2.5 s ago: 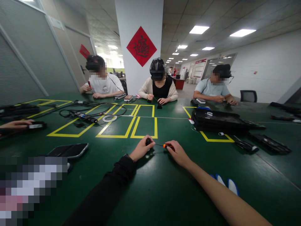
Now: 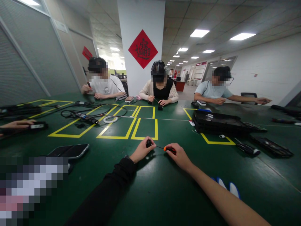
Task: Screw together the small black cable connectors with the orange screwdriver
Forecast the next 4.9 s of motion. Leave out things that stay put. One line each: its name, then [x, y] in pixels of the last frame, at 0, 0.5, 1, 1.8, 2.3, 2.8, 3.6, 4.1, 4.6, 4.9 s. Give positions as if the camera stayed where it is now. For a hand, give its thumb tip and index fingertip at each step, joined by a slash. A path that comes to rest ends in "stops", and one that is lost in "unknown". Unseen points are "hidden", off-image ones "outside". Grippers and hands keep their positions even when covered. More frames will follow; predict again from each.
orange and black screwdriver: [167, 149] [168, 149] [168, 149] [168, 149] [168, 149] [168, 151] [170, 154] [170, 157] [171, 161] [171, 161]
small black connector with white label: [149, 144] [149, 144] [149, 144] [149, 144] [149, 144] [149, 144] [155, 147] [158, 149] [174, 144] [178, 143]
left hand: [156, 145]/[154, 144] [156, 147]/[154, 144] [155, 147]/[154, 144] [155, 147]/[154, 144] [155, 146]/[153, 143] [156, 147]/[154, 144] [163, 151]/[161, 148] [164, 154]/[164, 143] [163, 150]/[164, 139] [165, 152]/[170, 154]
right hand: [168, 151]/[166, 148] [168, 152]/[166, 148] [168, 151]/[166, 149] [168, 152]/[166, 149] [169, 151]/[167, 149] [168, 153]/[166, 149] [165, 151]/[165, 152] [164, 152]/[162, 147] [176, 139]/[172, 140] [171, 144]/[174, 141]

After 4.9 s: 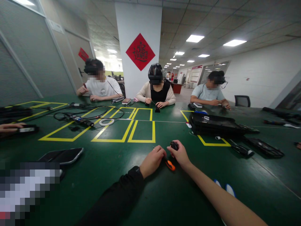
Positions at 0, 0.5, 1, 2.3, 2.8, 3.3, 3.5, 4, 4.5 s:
small black connector with white label: [174, 146] [177, 147] [200, 155] [241, 154] stops
left hand: [162, 155]/[167, 157] [160, 157]/[165, 159] [161, 157]/[165, 160] [161, 152]/[162, 148] [161, 151]/[161, 151] [160, 150]/[162, 153] [162, 153]/[162, 154] [161, 160]/[165, 161] [161, 160]/[165, 161]
right hand: [168, 147]/[171, 144] [174, 145]/[176, 145] [206, 146]/[200, 142] [166, 156]/[164, 154] [161, 153]/[162, 153] [162, 152]/[160, 151] [165, 150]/[163, 150] [251, 155]/[250, 154] [246, 156]/[244, 153]

